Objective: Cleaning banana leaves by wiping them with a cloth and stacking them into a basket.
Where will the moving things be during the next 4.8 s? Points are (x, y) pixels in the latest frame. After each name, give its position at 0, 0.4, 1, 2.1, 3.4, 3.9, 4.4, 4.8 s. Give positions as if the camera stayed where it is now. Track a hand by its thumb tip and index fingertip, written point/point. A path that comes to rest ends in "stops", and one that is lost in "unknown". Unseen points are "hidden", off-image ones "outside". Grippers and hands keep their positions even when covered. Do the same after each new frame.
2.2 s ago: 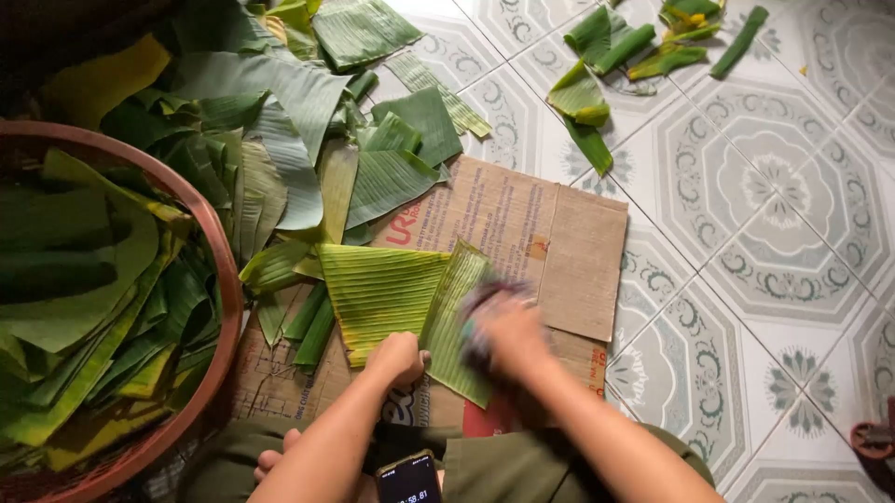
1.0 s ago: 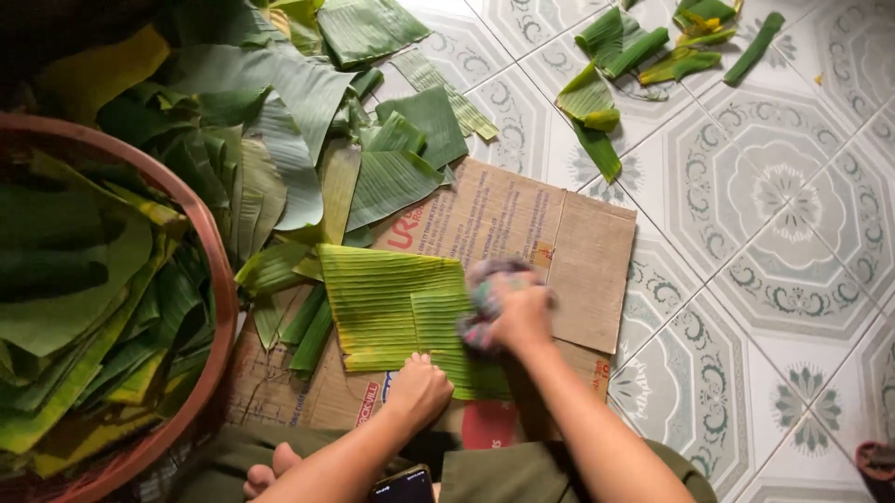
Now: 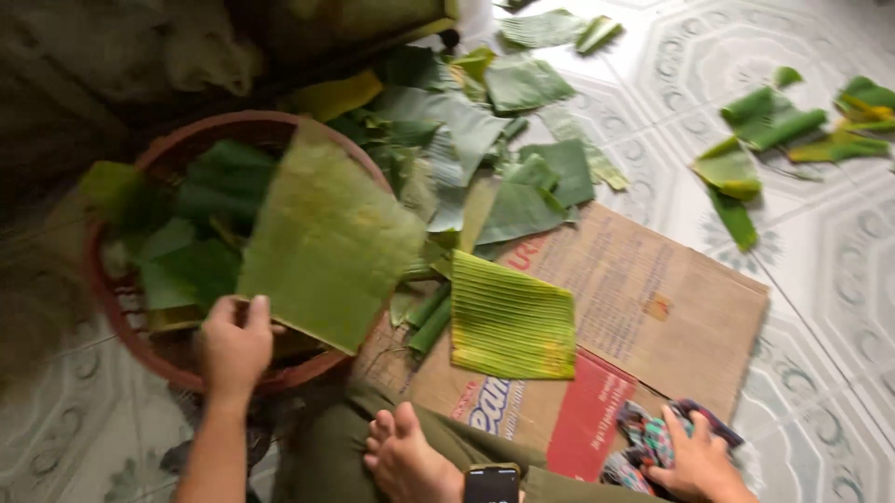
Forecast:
multicolored patterned cloth: (668, 444) (663, 447) (661, 443) (512, 363) (680, 438) (682, 421) (636, 307) (561, 281)
light green banana leaf piece: (329, 240) (288, 268) stops
yellow-green ribbed banana leaf piece: (512, 321) (512, 321) (501, 322) (570, 366) (572, 375) (525, 307) (532, 340) (537, 348)
left hand: (259, 298)/(259, 312) (396, 328)/(410, 331) (459, 347)/(457, 357) (481, 376)/(483, 372) (503, 355)/(494, 364) (498, 377)/(517, 370) (517, 408)/(516, 396) (520, 412)/(517, 403)
right hand: (643, 469)/(667, 407) (637, 464)/(667, 403) (642, 464)/(666, 400) (534, 397)/(511, 340) (679, 453)/(692, 394) (692, 414)/(702, 367) (589, 332)/(593, 305) (562, 327)/(554, 291)

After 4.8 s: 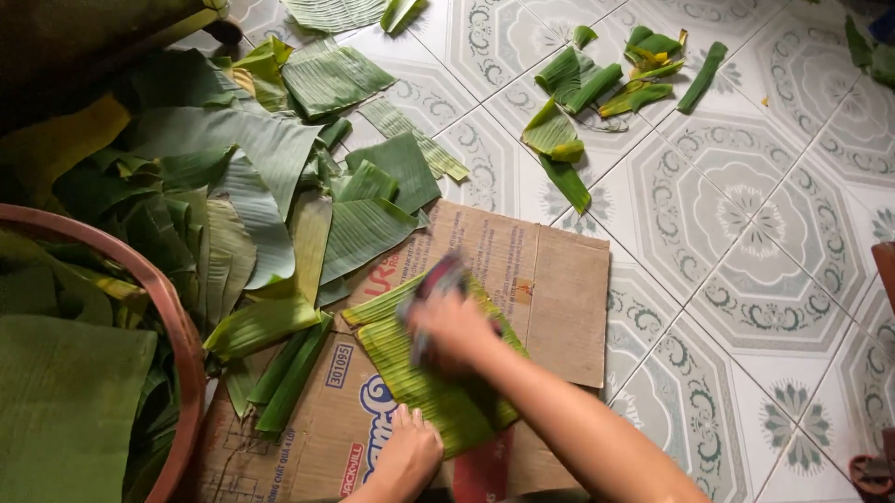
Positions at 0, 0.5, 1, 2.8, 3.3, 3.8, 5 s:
multicolored patterned cloth: (434, 300) (504, 406) (591, 403) hidden hidden (581, 393) (598, 410)
yellow-green ribbed banana leaf piece: (436, 361) (440, 347) (285, 329) (135, 169) stops
bunch of cut banana leaves: (231, 189) (231, 189) (231, 189) (231, 189) (211, 178) (296, 237) (391, 344)
left hand: (431, 445)/(426, 435) (429, 439)/(424, 441) (188, 440)/(200, 432) (296, 260)/(210, 230) (180, 224)/(156, 206) (232, 302)/(229, 260) (406, 294)/(399, 292)
right hand: (447, 350)/(429, 313) (520, 446)/(496, 396) (545, 420)/(558, 378) unknown

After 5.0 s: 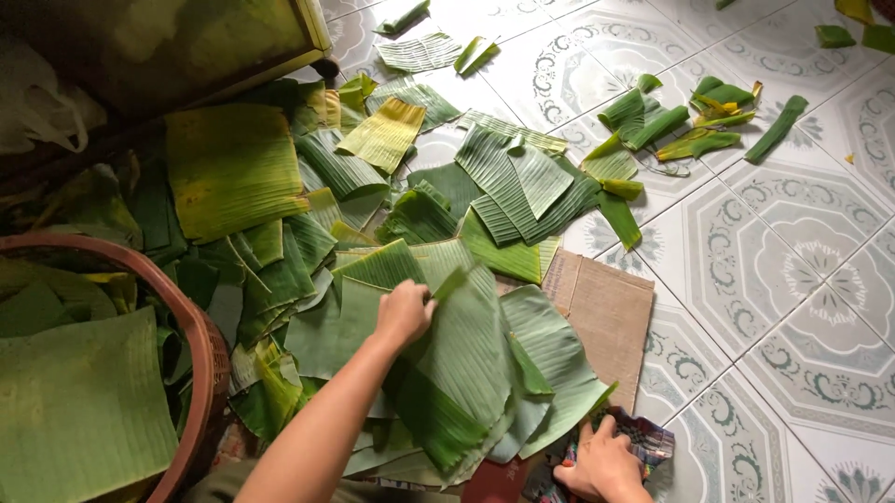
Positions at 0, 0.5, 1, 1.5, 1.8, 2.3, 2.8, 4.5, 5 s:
multicolored patterned cloth: (615, 450) (609, 460) (613, 356) (443, 376) (551, 392) (605, 442) (444, 421) (685, 502) (677, 495)
broad gray-green banana leaf piece: (454, 366) (467, 272) (472, 382) (493, 380) (486, 409) (494, 390) (487, 359) (114, 417) (106, 423)
rectangular gray-green banana leaf piece: hidden (437, 323) (437, 323) (437, 323) (437, 323) (437, 323) (437, 323) (437, 323) (485, 364)
left hand: (434, 303)/(429, 301) (405, 300)/(396, 305) (432, 415)/(422, 426) (419, 403)/(418, 422) (419, 399)/(424, 411) (428, 375)/(436, 370) (435, 445)/(437, 426) (293, 488)/(256, 487) (433, 323)/(425, 333)
right hand: (553, 465)/(589, 438) (553, 466)/(587, 430) (578, 364)/(604, 347) (456, 434)/(435, 376) (515, 425)/(523, 384) (583, 478)/(594, 415) (450, 452)/(430, 409) outside/(698, 490) unknown

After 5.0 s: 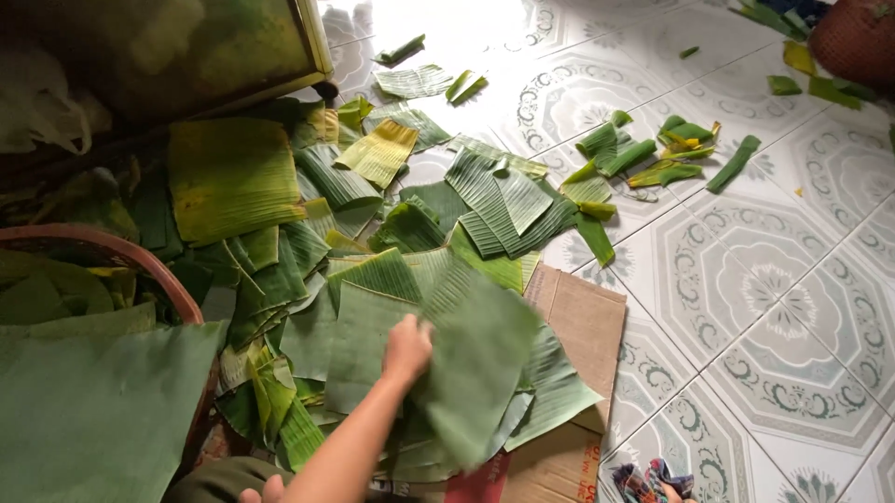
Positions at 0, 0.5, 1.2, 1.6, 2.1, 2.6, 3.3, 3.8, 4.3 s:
multicolored patterned cloth: (653, 488) (646, 479) (412, 380) (445, 410) (589, 425) (519, 346) (534, 368) (565, 421) (565, 421)
rectangular gray-green banana leaf piece: (475, 363) (460, 372) (477, 369) (478, 371) (492, 350) (462, 386) (468, 360) (65, 401) (87, 396)
left hand: (427, 324)/(418, 334) (406, 393)/(366, 419) (393, 411)/(400, 416) (406, 406)/(393, 409) (425, 393)/(449, 385) (407, 434)/(411, 424) (402, 411)/(406, 415) outside (121, 473)/(127, 444)

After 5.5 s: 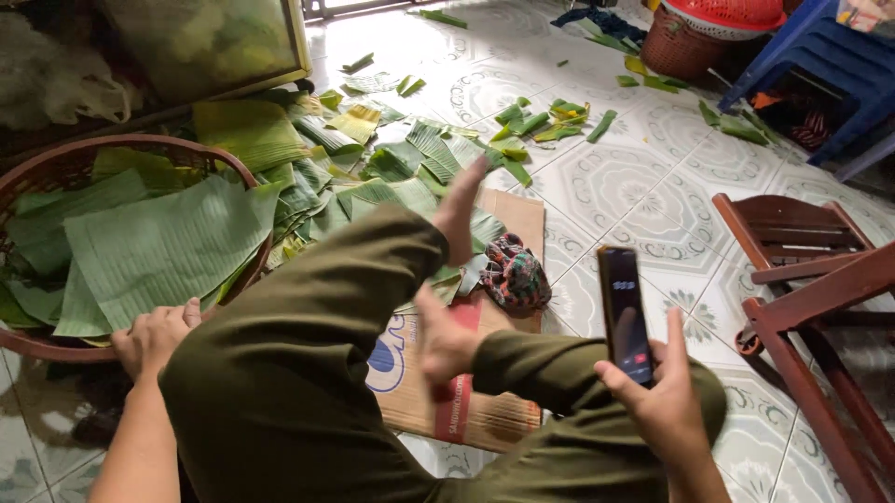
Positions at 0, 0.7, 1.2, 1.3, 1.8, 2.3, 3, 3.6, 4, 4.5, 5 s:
multicolored patterned cloth: (515, 274) (515, 274) (515, 274) (515, 274) (515, 274) (509, 271) (542, 290) (543, 291) (543, 293) (541, 294) (550, 311)
smartphone with stopwatch display: (625, 316) (594, 236) (445, 379) (445, 391) (453, 331) (451, 314) (450, 328) (493, 314) (484, 296) stops
long banana leaf piece with folded end: (389, 235) (389, 235) (389, 235) (389, 235) (389, 235) (389, 235) (389, 235) (389, 235) (397, 238) (397, 235) (470, 193)
round reddish-brown plastic basket: (123, 247) (124, 258) (170, 258) stops
left hand: (191, 298)/(192, 320) (180, 319)/(176, 335) (230, 263)/(232, 251) (337, 263)/(339, 255) (457, 302)/(448, 322) (427, 260)/(424, 262) (462, 298)/(447, 318) (496, 291)/(485, 310) (413, 270)/(424, 246) (431, 255)/(431, 259) (402, 169)/(406, 178)
right hand: (604, 365)/(676, 312) (576, 279)/(640, 222) (503, 323)/(516, 314) (490, 352)/(507, 346) (518, 298)/(543, 305) (489, 281)/(499, 246) (514, 287)/(540, 261) (515, 287)/(540, 261) (515, 289)/(540, 262) (514, 290)/(539, 263) (532, 293)/(546, 283)

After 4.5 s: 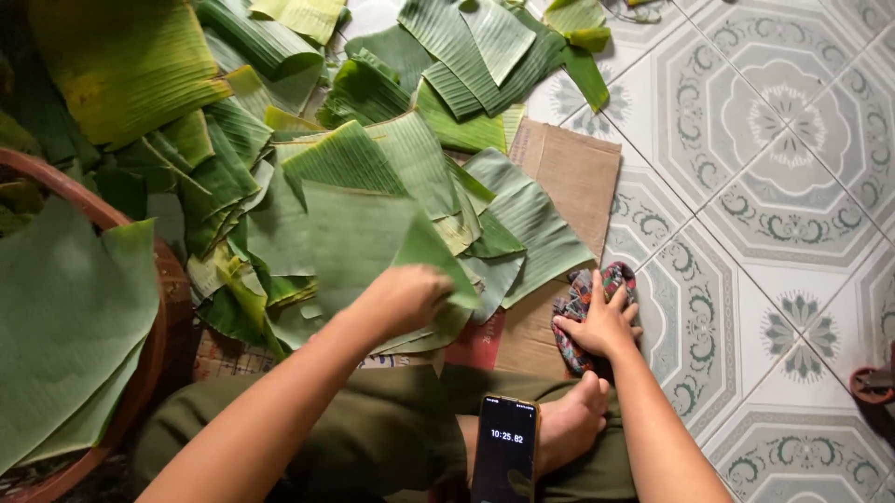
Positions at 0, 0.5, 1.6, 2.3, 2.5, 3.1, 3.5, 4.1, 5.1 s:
multicolored patterned cloth: (594, 316) (603, 328) (561, 249) (609, 320) (597, 231) (435, 201) (434, 295) (596, 332) (553, 270)
long banana leaf piece with folded end: (385, 251) (502, 210) (447, 245) (463, 305) (477, 311) (475, 286) (479, 276) (483, 235) (463, 261)
left hand: (433, 303)/(434, 305) (372, 191)/(384, 199) (375, 286)/(350, 305) (387, 287)/(362, 262) (401, 298)/(377, 305) (392, 276)/(393, 288) (395, 281)/(391, 292) (409, 286)/(430, 271) (395, 285)/(400, 279)
right hand: (556, 318)/(599, 271) (582, 311)/(605, 291) (545, 244)/(556, 215) (598, 304)/(618, 284) (580, 236)/(596, 206) (433, 229)/(426, 203) (425, 297)/(419, 281) (591, 327)/(593, 291) (540, 259)/(545, 235)

